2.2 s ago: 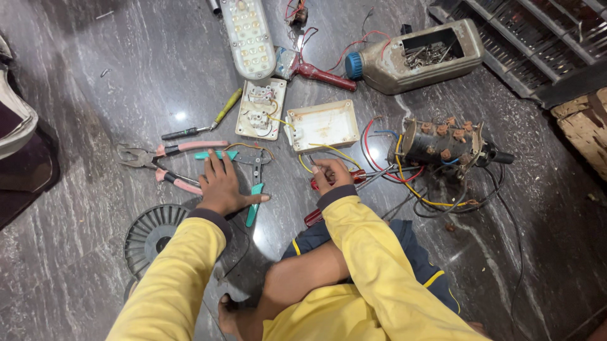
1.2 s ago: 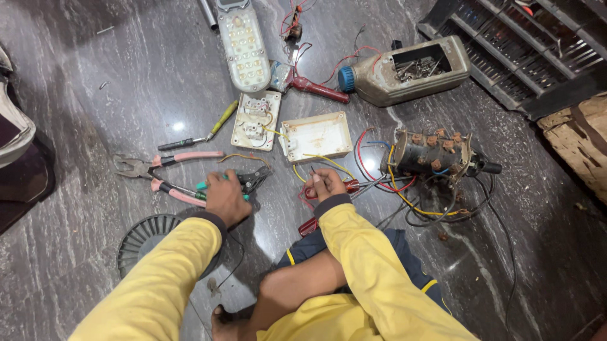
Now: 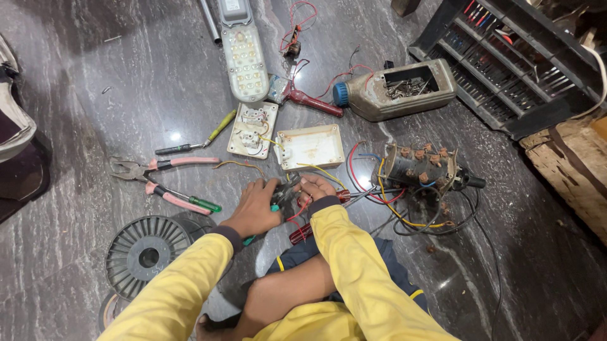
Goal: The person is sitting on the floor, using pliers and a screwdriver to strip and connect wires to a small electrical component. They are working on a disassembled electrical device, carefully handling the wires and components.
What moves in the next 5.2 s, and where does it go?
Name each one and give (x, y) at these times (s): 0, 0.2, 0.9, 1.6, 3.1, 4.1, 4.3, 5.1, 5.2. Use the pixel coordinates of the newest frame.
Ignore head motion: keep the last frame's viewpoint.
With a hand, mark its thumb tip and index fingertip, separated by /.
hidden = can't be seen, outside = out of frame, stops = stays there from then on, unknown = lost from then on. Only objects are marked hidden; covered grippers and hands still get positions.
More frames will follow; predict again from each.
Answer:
teal-handled wire stripper: (279, 197) (279, 195) (273, 193) (269, 189) (270, 177) (238, 158) stops
thin red wire piece: (296, 215) (295, 213) (290, 205) (287, 205) (288, 206) (286, 213) (286, 214) (291, 213) (295, 204)
left hand: (279, 213)/(278, 183) (279, 213)/(281, 183) (272, 211)/(276, 182) (270, 210)/(273, 181) (272, 204)/(271, 168) (278, 187)/(285, 179) (272, 192)/(281, 185) (296, 177)/(294, 177) (298, 172)/(294, 173)
right hand: (299, 174)/(297, 169) (299, 174)/(297, 170) (293, 175)/(294, 168) (290, 173)/(288, 168) (294, 168)/(292, 164) (289, 175)/(286, 174) (287, 178)/(284, 177) (299, 163)/(299, 164) (302, 160)/(303, 161)

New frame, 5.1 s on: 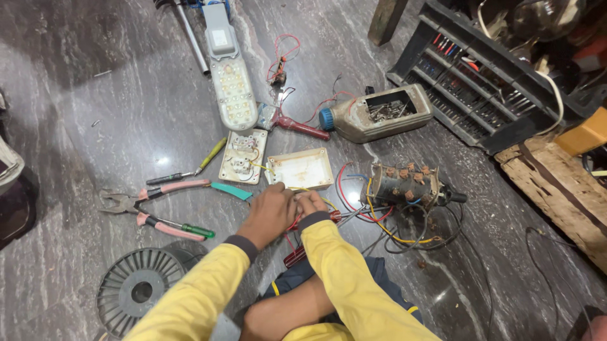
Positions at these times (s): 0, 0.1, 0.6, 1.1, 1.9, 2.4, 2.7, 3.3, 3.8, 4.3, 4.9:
thin red wire piece: (289, 237) (293, 228) (295, 227) (293, 234) (298, 231) (297, 229) (296, 236) (303, 239) (304, 231) (299, 222) (292, 221)
left hand: (293, 202)/(290, 201) (294, 197)/(290, 198) (290, 197)/(291, 192) (279, 201)/(288, 192) (288, 190)/(278, 204) (287, 194)/(283, 193) (291, 190)/(288, 193) (267, 178)/(262, 171) (245, 186)/(247, 169) (284, 191)/(287, 188) (286, 188)/(273, 197)
right hand: (295, 188)/(295, 188) (297, 185)/(298, 185) (301, 192)/(299, 193) (296, 200)/(294, 199) (291, 202)/(291, 201) (288, 201)/(288, 200) (291, 201)/(292, 200) (304, 198)/(303, 199) (303, 193)/(299, 191) (293, 196)/(289, 194) (283, 204)/(284, 198)

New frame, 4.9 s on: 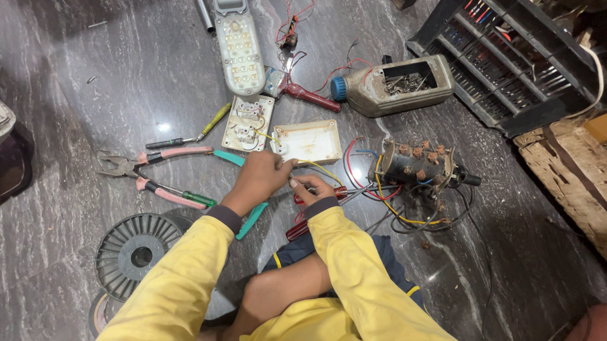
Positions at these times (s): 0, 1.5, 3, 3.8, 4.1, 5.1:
thin red wire piece: (298, 198) (294, 183) (280, 202) (275, 214) (277, 214) (278, 210)
left hand: (293, 163)/(278, 172) (288, 186)/(289, 181) (274, 185)/(292, 167) (265, 193)/(278, 187) (270, 198)/(272, 192) (265, 199)/(282, 190)
right hand: (289, 180)/(290, 174) (303, 174)/(299, 165) (287, 181)/(287, 180) (278, 194)/(276, 193) (276, 197)/(277, 196) (276, 197)/(283, 198)

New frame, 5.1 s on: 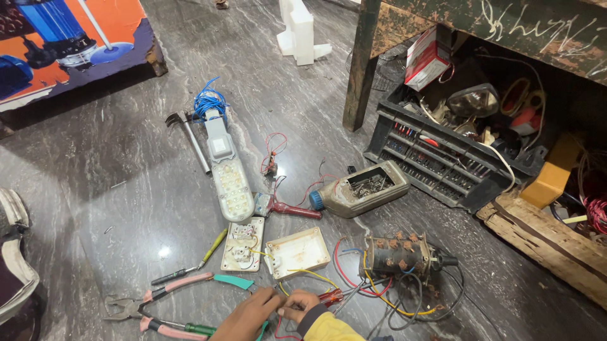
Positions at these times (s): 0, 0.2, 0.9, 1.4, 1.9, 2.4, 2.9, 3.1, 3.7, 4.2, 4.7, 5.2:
thin red wire piece: (279, 324) (279, 322) (279, 326) (277, 325) (285, 310) (279, 322) (289, 310) (289, 303) (294, 297) (295, 298) (286, 301) (286, 295)
left hand: (265, 314)/(280, 301) (268, 318)/(282, 303) (265, 327)/(271, 314) (271, 317)/(270, 308) (281, 299)/(273, 303) (269, 306)/(276, 298) (281, 308)/(273, 303) (281, 305)/(275, 300) (283, 288)/(283, 302) (278, 301)/(285, 288) (273, 304)/(272, 295) (281, 287)/(273, 291)
right hand: (276, 310)/(283, 310) (278, 308)/(279, 304) (276, 320)/(277, 318) (274, 317)/(277, 315) (278, 312)/(283, 307) (279, 304)/(281, 303) (285, 302)/(285, 297) (287, 300)/(285, 295) (294, 299)/(291, 293) (290, 295)/(292, 289) (284, 300)/(285, 295) (287, 297)/(289, 292)

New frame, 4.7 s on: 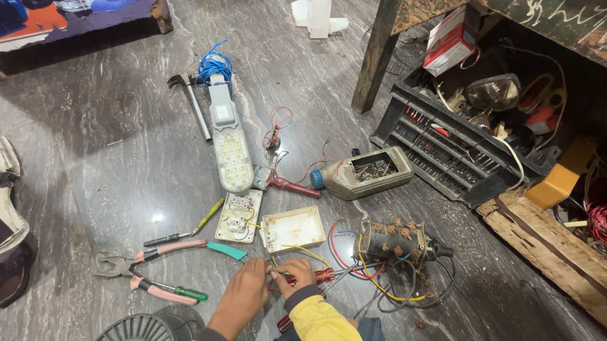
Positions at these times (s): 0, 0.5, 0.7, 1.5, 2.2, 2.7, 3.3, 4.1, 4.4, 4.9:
thin red wire piece: (276, 277) (277, 271) (277, 271) (280, 270) (282, 272) (280, 273) (280, 273) (279, 256) (277, 272) (275, 265)
left hand: (263, 278)/(263, 270) (273, 263)/(264, 266) (272, 267)/(268, 268) (272, 263)/(269, 263) (273, 263)/(271, 263) (271, 264)/(268, 264) (269, 269)/(268, 264) (264, 257)/(267, 252) (264, 249)/(266, 247) (265, 247)/(264, 243)
right hand: (274, 276)/(276, 271) (278, 273)/(280, 269) (279, 272)/(280, 268) (277, 270)/(278, 265) (277, 271)/(279, 265) (275, 273)/(277, 268) (275, 272)/(278, 268) (277, 257)/(267, 249) (274, 259)/(263, 262) (267, 263)/(262, 268)

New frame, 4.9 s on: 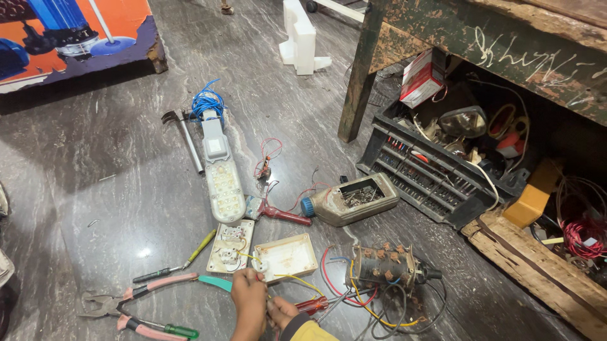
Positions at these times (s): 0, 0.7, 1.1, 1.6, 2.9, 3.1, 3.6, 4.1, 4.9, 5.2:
thin red wire piece: (267, 296) (263, 289) (268, 297) (266, 285) (284, 273) (284, 265) (278, 300) (256, 263) (242, 299) (244, 305)
yellow wire: (299, 279) (299, 279) (299, 279) (299, 279) (299, 279) (299, 279) (301, 279) (300, 277) (289, 270) (288, 267)
left hand: (257, 277)/(257, 273) (232, 251)/(231, 248) (238, 241)/(236, 242) (241, 234)/(250, 238) (286, 279)/(279, 273) (280, 282)/(277, 271) (273, 303)/(285, 289) (271, 298)/(277, 291) (275, 281)/(280, 269) (270, 275)/(276, 264)
right hand: (260, 294)/(255, 300) (264, 301)/(260, 290) (268, 296)/(268, 292) (276, 298)/(276, 298) (271, 290)/(275, 285) (270, 288)/(274, 286) (275, 287)/(277, 285) (276, 283)/(276, 282) (303, 262)/(301, 260) (310, 266)/(315, 255)

